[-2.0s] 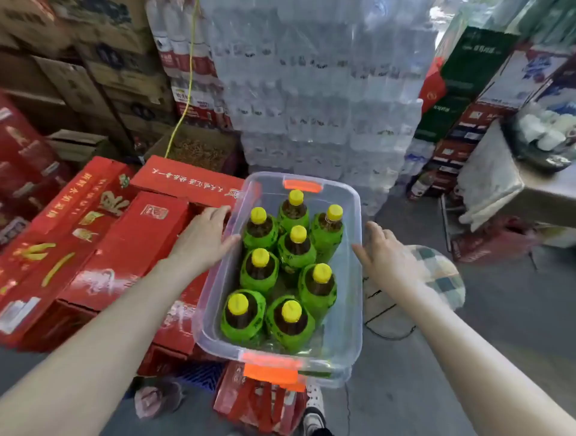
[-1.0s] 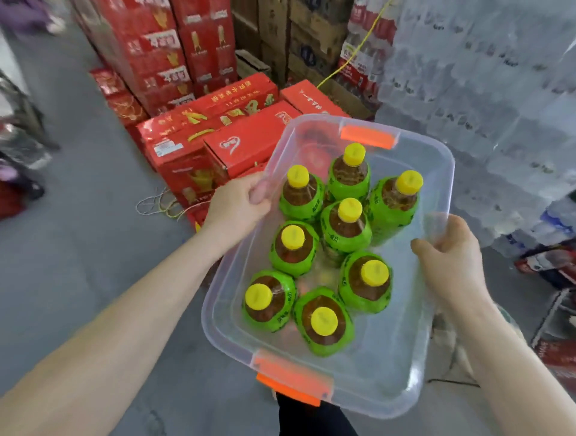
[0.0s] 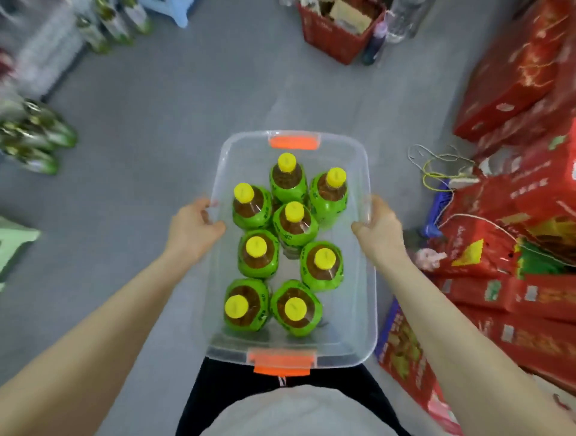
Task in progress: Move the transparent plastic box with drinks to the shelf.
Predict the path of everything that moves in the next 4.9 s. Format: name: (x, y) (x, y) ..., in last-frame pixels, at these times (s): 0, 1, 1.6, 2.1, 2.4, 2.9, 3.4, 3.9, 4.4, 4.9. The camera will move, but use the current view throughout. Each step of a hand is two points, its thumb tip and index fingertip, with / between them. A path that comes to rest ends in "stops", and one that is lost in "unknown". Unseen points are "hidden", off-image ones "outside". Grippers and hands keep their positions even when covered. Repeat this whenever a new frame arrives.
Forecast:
clear plastic box of yellow-capped drinks: (292, 252) outside outside outside outside outside outside outside outside hidden
left hand: (223, 222)/(218, 204) outside outside outside outside outside outside outside outside outside
right hand: (356, 225)/(362, 199) outside outside outside outside outside outside outside outside outside

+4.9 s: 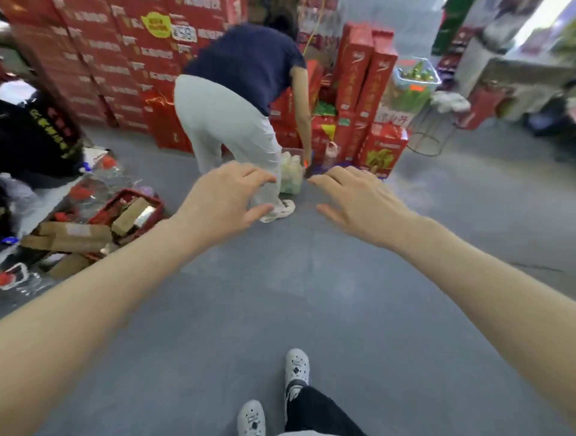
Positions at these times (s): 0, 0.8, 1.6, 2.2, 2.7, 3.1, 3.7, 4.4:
clear plastic box of mostly green-capped teas: (412, 83) (412, 83) (412, 83) (412, 83) (412, 83) (406, 81) (413, 78) (436, 97)
left hand: (270, 207)/(269, 182) (477, 150)/(479, 133) (441, 59)/(441, 46) (430, 41)/(427, 33) (411, 51)/(406, 46) (396, 65)/(388, 61) (401, 61)/(397, 58) (421, 79)/(411, 72)
right hand: (319, 206)/(316, 179) (516, 161)/(517, 144) (470, 66)/(473, 57) (451, 46)/(452, 41) (441, 52)/(443, 47) (429, 67)/(430, 70) (437, 70)/(438, 69) (458, 74)/(459, 80)

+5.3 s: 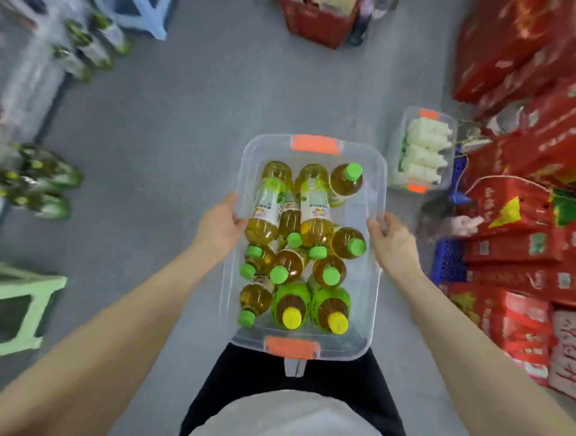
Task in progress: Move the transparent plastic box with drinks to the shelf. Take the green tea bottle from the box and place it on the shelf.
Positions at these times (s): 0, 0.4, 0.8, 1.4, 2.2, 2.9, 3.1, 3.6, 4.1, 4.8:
clear plastic box of mostly green-capped teas: (304, 246) (155, 188) (4, 218) outside outside outside outside outside stops
green tea bottle with green cap: (347, 243) (347, 243) (347, 243) (347, 243) (347, 243) (347, 243) (347, 243) (347, 243) (347, 243) outside
green tea bottle with green cap: (315, 207) (315, 207) (315, 207) (315, 207) (315, 207) (315, 207) (315, 207) (315, 207) outside outside
left hand: (244, 218)/(237, 194) (79, 206)/(60, 189) outside outside outside outside outside outside outside outside
right hand: (371, 220)/(374, 225) (183, 121)/(194, 127) outside/(5, 144) outside outside outside outside outside outside outside

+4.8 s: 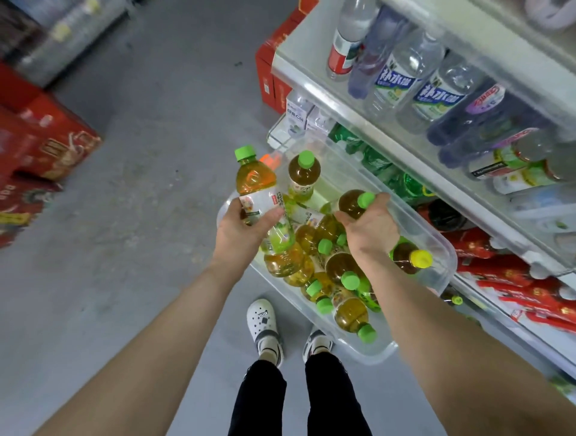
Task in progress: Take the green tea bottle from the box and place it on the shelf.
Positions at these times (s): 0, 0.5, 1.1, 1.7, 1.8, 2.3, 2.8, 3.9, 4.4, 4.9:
green tea bottle with green cap: (350, 207) (346, 209) (356, 204) outside outside hidden hidden hidden hidden hidden
green tea bottle with green cap: (265, 211) (262, 229) (266, 229) (329, 226) (403, 241) hidden hidden hidden hidden hidden
left hand: (281, 208)/(265, 202) (276, 224)/(260, 210) (278, 221)/(265, 207) (399, 198)/(344, 138) unknown
right hand: (338, 210)/(377, 202) (340, 212)/(373, 206) (344, 207)/(379, 206) outside unknown

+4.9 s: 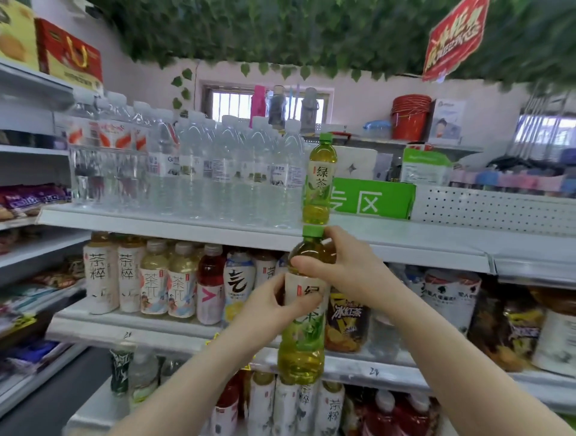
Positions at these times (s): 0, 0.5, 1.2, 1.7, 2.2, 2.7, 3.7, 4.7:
green tea bottle with green cap: (305, 307) (331, 173) (322, 179) (333, 170) stops
left hand: (321, 293)/(316, 277) (322, 230)/(316, 197) (324, 234)/(319, 214) (273, 252)/(275, 228) outside outside outside outside
right hand: (290, 261)/(306, 240) (319, 140)/(339, 115) (310, 151)/(328, 128) (314, 230)/(324, 205) outside outside outside outside

